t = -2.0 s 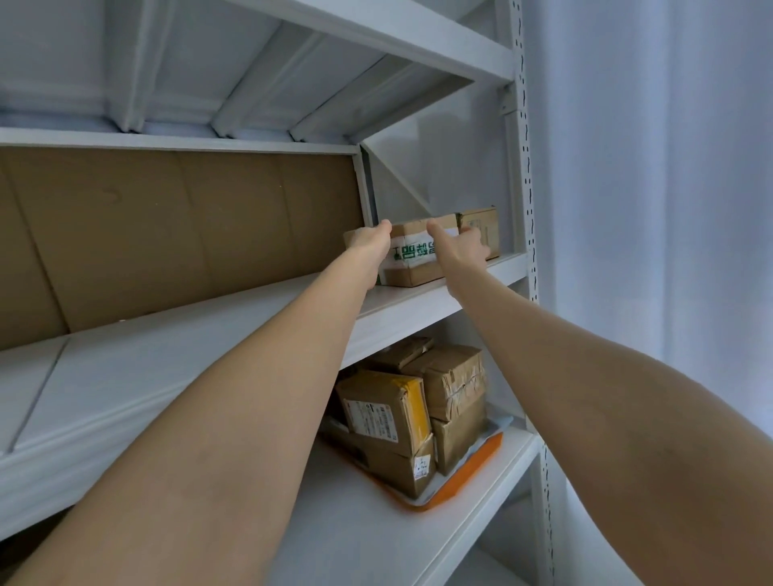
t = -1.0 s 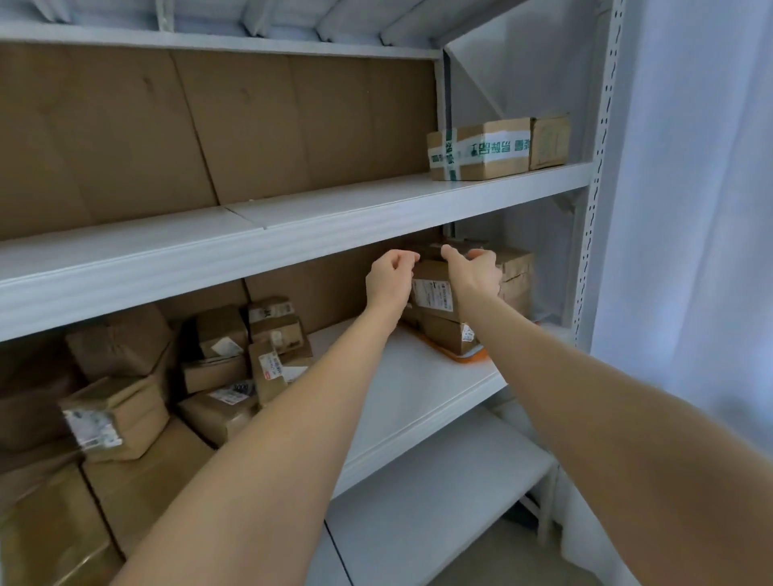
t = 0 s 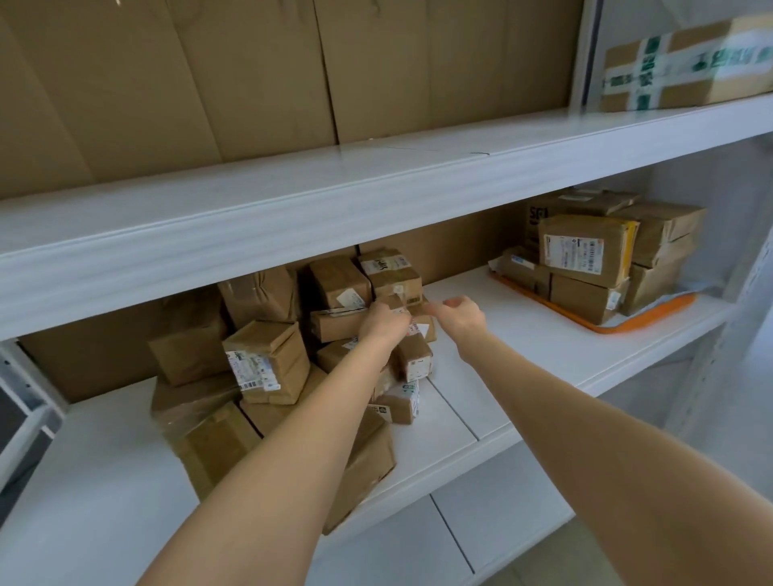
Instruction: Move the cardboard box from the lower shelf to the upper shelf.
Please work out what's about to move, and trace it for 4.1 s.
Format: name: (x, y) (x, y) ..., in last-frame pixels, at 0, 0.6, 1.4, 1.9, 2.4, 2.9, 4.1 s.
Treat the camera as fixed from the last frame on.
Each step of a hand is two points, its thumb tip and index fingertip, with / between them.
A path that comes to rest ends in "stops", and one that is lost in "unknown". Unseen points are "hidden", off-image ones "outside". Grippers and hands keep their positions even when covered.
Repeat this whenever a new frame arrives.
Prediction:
flat cardboard box with clear-taped end: (353, 361) (353, 361) (353, 361) (402, 369) (419, 358) (482, 308) outside
narrow cardboard box with red-marked label: (412, 350) (397, 325) (436, 335) (435, 352) (452, 351) (523, 315) outside
small cardboard box labelled 3004: (337, 323) (342, 321) (378, 326) (364, 337) stops
left hand: (404, 312)/(392, 311) (359, 330)/(326, 318) (385, 348)/(355, 317) (405, 362)/(394, 361) (434, 355)/(414, 361) (482, 321)/(457, 315) (753, 203)/(680, 162)
right hand: (419, 303)/(441, 304) (384, 355)/(418, 333) (441, 360)/(459, 347) (432, 359)/(452, 360) (448, 357)/(460, 361) (501, 333)/(514, 337) outside

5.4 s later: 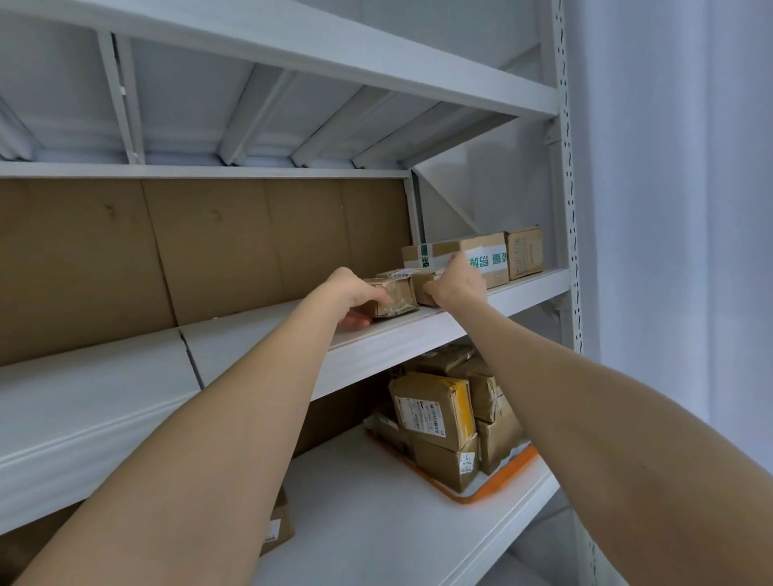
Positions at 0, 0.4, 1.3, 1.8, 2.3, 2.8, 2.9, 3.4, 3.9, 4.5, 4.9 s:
narrow cardboard box with red-marked label: (425, 288) (430, 286) (432, 285) (441, 289) stops
small cardboard box labelled 3004: (170, 578) (170, 578) (170, 578) (170, 578) (170, 578) (170, 578) (170, 578) (185, 565) (201, 568) (228, 565) (257, 577)
left hand: (392, 302)/(365, 289) (395, 304)/(367, 279) (371, 297)/(342, 270) (386, 345)/(385, 332) (325, 536)/(308, 503) (185, 563)/(187, 529) (175, 576)/(173, 538) outside/(153, 535) outside/(166, 557) outside/(194, 562) outside
right hand: (434, 285)/(449, 263) (434, 287)/(458, 262) (432, 299)/(457, 268) (430, 339)/(448, 307) (400, 448)/(406, 414) (302, 501)/(319, 460) (274, 514)/(299, 470) outside/(244, 570) outside outside/(335, 585) outside/(361, 581)

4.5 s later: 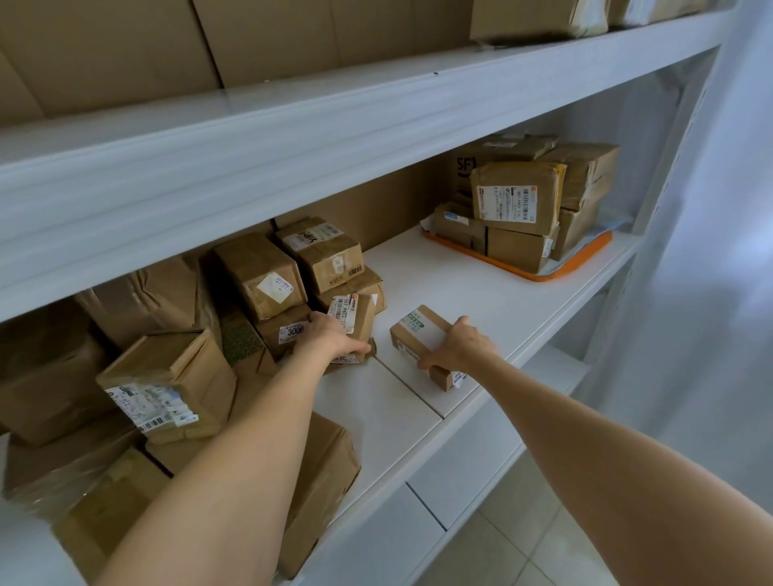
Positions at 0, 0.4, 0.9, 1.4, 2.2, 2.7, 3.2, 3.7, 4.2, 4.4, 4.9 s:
small cardboard box labelled 3004: (350, 323) (386, 328) (405, 323) (457, 279) (670, 159) outside outside outside outside outside outside
small cardboard box with green-printed tape strip: (430, 344) (449, 338) (465, 344) (528, 283) (766, 168) outside outside outside outside outside outside
left hand: (369, 347)/(318, 321) (400, 346)/(378, 339) (429, 338)/(398, 332) (464, 278)/(446, 287) (645, 184)/(609, 168) outside outside outside outside outside outside
right hand: (413, 363)/(451, 333) (426, 347)/(473, 330) (445, 349)/(479, 347) (518, 284)/(514, 301) (719, 194)/(706, 193) outside outside outside outside outside outside

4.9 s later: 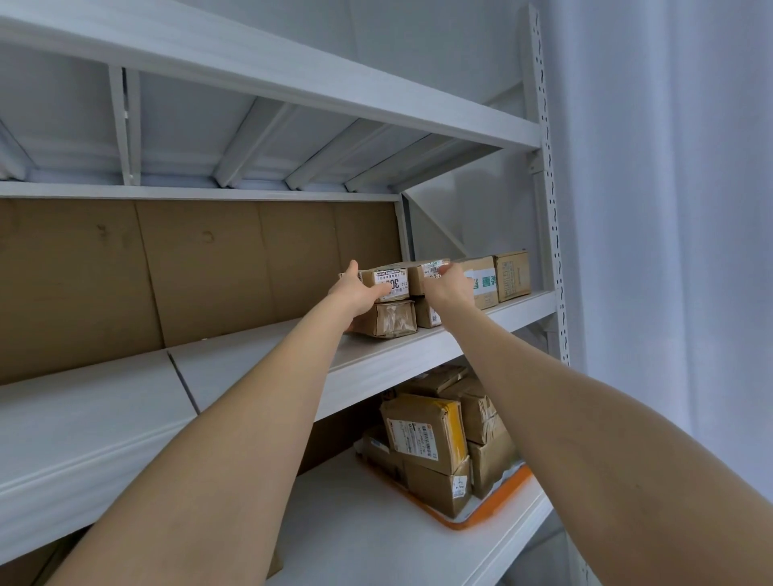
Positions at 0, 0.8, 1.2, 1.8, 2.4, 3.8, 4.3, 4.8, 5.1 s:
left hand: (387, 283)/(349, 260) (385, 311)/(348, 283) (372, 290)/(337, 261) (385, 419)/(392, 401) (207, 570)/(211, 546) outside (101, 558)/(103, 541) outside outside
right hand: (429, 281)/(441, 272) (426, 287)/(440, 275) (429, 295)/(448, 282) (422, 386)/(439, 371) (315, 505)/(332, 488) outside (143, 536)/(160, 579) outside outside/(295, 585)

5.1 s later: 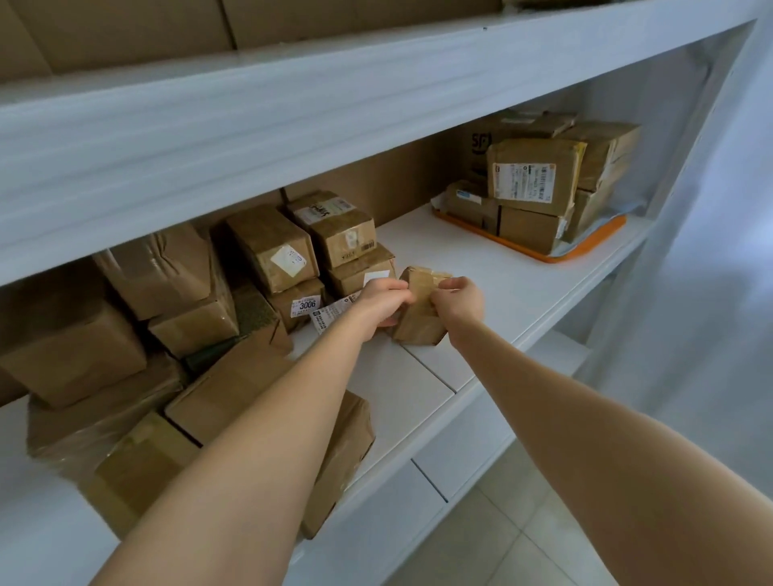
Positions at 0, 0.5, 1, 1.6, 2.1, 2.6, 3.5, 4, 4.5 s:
large oblong cardboard box: (284, 423) (284, 423) (284, 423) (284, 423) (298, 425) (388, 380) (379, 365) (382, 366) (379, 343)
long box wrapped in yellowish tape: (141, 471) (141, 471) (141, 471) (141, 471) (229, 508) (317, 439) (293, 451) (237, 474) (237, 474)
left hand: (413, 299)/(411, 286) (405, 307)/(410, 303) (366, 291)/(364, 277) (260, 369)/(233, 356) (213, 423)/(179, 427) (327, 360)/(305, 342) (351, 382)/(330, 340) (359, 350)/(350, 344) (362, 325)/(339, 327)
right hand: (440, 296)/(442, 286) (431, 294)/(435, 287) (407, 283)/(420, 279) (316, 384)/(351, 374) (348, 397)/(353, 393) (444, 364)/(439, 372) (416, 352)/(428, 363) (421, 352)/(432, 358) (399, 351)/(424, 352)

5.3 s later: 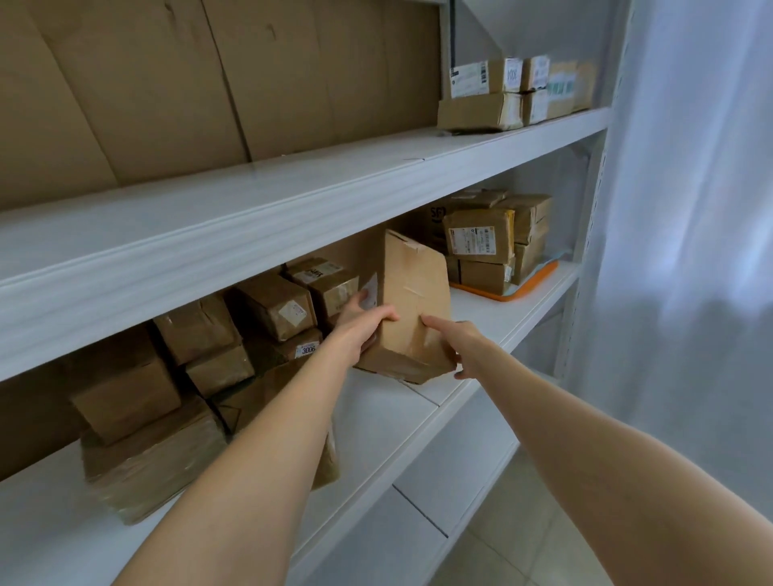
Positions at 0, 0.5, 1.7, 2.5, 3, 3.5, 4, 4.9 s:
large oblong cardboard box: (408, 307) (487, 289) outside (445, 104) (443, 107) (449, 103) (454, 106) (454, 106)
left hand: (399, 313)/(368, 292) (470, 300)/(446, 263) (552, 12)/(462, 9) (438, 59)/(441, 91) (443, 64)/(411, 82) (445, 66)/(419, 85) (485, 82)/(482, 87) (425, 332)/(414, 327)
right hand: (419, 316)/(441, 330) (486, 297)/(501, 312) (611, 48)/(597, 82) (478, 92)/(484, 87) (468, 116)/(476, 104) (480, 105)/(490, 100) (505, 132)/(526, 113) (450, 296)/(461, 280)

